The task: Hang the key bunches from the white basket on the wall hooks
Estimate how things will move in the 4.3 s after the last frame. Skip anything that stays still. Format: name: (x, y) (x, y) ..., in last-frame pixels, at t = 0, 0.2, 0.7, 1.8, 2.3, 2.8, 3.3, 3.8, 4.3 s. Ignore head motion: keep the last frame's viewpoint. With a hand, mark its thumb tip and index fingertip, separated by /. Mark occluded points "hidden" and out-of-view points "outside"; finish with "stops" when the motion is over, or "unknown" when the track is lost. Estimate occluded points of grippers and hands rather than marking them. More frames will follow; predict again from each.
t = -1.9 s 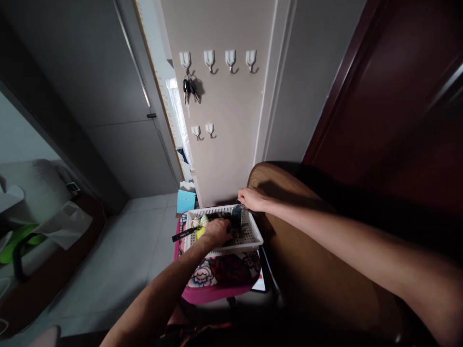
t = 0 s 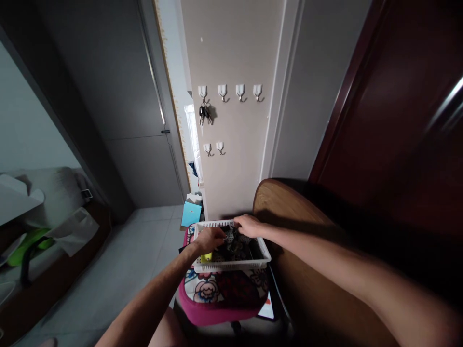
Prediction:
bunch of black-headed keys: hidden (233, 225) (227, 211) (230, 149) (223, 108) (224, 114) stops
left hand: (222, 243)/(226, 240) (220, 229)/(222, 222) (223, 214)/(222, 212) (212, 155)/(211, 158) (214, 159)/(215, 159) (213, 188)/(214, 188) (208, 242)/(211, 235) (209, 241)/(212, 235) (207, 238)/(210, 232)
right hand: (240, 230)/(237, 231) (239, 220)/(238, 220) (232, 204)/(235, 203) (224, 145)/(224, 145) (223, 98)/(224, 99) (232, 132)/(228, 131) (229, 242)/(223, 236) (238, 246)/(237, 247) (222, 236)/(222, 238)

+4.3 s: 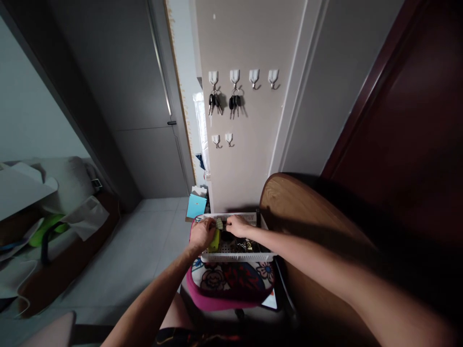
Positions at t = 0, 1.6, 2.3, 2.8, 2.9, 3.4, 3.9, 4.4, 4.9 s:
key bunch with metal clip: hidden (265, 142) (264, 111) (254, 114) (251, 116) (252, 112) stops
small dark key bunch: hidden hidden hidden hidden hidden (239, 236) (238, 229) (237, 219) (238, 207)
left hand: (213, 230)/(216, 224) (245, 204)/(253, 192) (238, 155)/(239, 153) (240, 169)/(241, 167) (236, 178)/(238, 176) (229, 229)/(234, 226) (239, 235)/(238, 234) (243, 212)/(242, 219) (237, 212)/(237, 208)
right hand: (228, 228)/(228, 231) (266, 132)/(267, 134) (262, 99)/(265, 98) (253, 100)/(256, 100) (255, 108)/(256, 108) (250, 225)/(248, 225) (255, 232)/(252, 231) (243, 214)/(238, 213) (244, 198)/(244, 201)

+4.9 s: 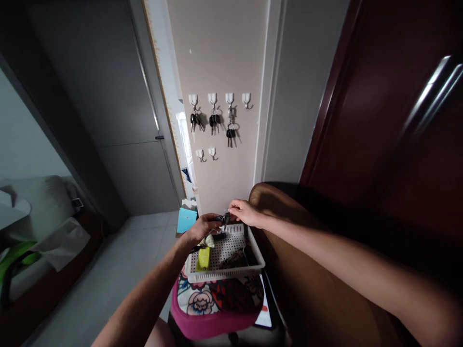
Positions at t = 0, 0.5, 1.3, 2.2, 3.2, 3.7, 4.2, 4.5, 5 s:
small dark key bunch: (224, 220) (218, 202) hidden (203, 172) stops
key bunch with gold medallion: hidden (234, 261) (234, 261) hidden (223, 222) (225, 223) (227, 212) (234, 205) (248, 130)
left hand: (222, 225)/(222, 221) (216, 212)/(219, 208) (205, 194)/(203, 186) (227, 263)/(231, 262) (217, 223)/(220, 222) (218, 215)/(222, 214) (219, 214)/(221, 211) (233, 202)/(235, 199) (236, 175)/(237, 171)
right hand: (229, 210)/(229, 214) (221, 190)/(223, 193) unknown

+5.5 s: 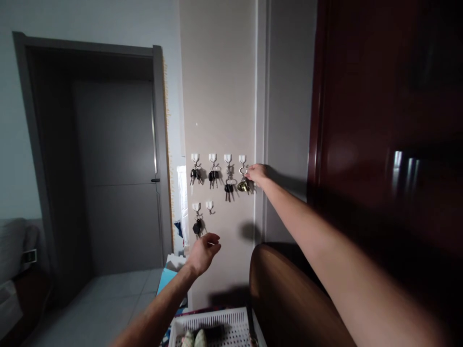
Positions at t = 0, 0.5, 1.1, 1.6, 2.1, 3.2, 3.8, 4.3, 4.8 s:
black key fob with strap: outside outside outside outside hidden (226, 332) (220, 262) (212, 235) (209, 236)
left hand: (218, 246)/(219, 241) (189, 342)/(196, 327) outside/(212, 346) outside outside (227, 322)/(232, 317) (223, 278)/(222, 260) (215, 260)/(214, 244) (211, 264)/(211, 250)
right hand: (247, 170)/(245, 168) (239, 298)/(233, 296) outside outside unknown

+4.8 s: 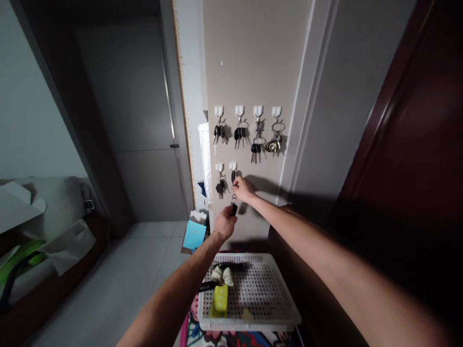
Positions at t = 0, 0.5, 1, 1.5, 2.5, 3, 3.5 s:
bunch of black-headed keys: (219, 133) (219, 133) (219, 133) (219, 133) (220, 133) (216, 112) (224, 123)
key bunch with metal clip: (257, 144) (257, 144) (257, 144) (257, 144) (256, 142) (243, 135) (241, 121)
left hand: (234, 219)/(234, 208) (232, 223)/(231, 212) (229, 234)/(229, 222) (230, 289)/(235, 273) (220, 142)/(216, 141) (210, 120)/(214, 124) (220, 133)/(223, 139)
right hand: (233, 188)/(233, 186) (234, 188)/(234, 185) (236, 209)/(234, 206) (258, 268)/(252, 267) (256, 141)/(254, 143) (239, 123)/(242, 123) (238, 111)/(239, 113)

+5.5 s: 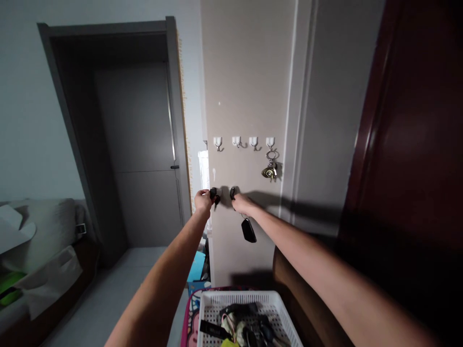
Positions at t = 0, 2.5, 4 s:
key bunch with gold medallion: (270, 169) (251, 171) (273, 342)
left hand: (208, 192)/(209, 190) (226, 319)/(234, 317) (246, 337)/(250, 325)
right hand: (230, 202)/(231, 204) (253, 168)/(250, 168) (268, 313)/(259, 313)

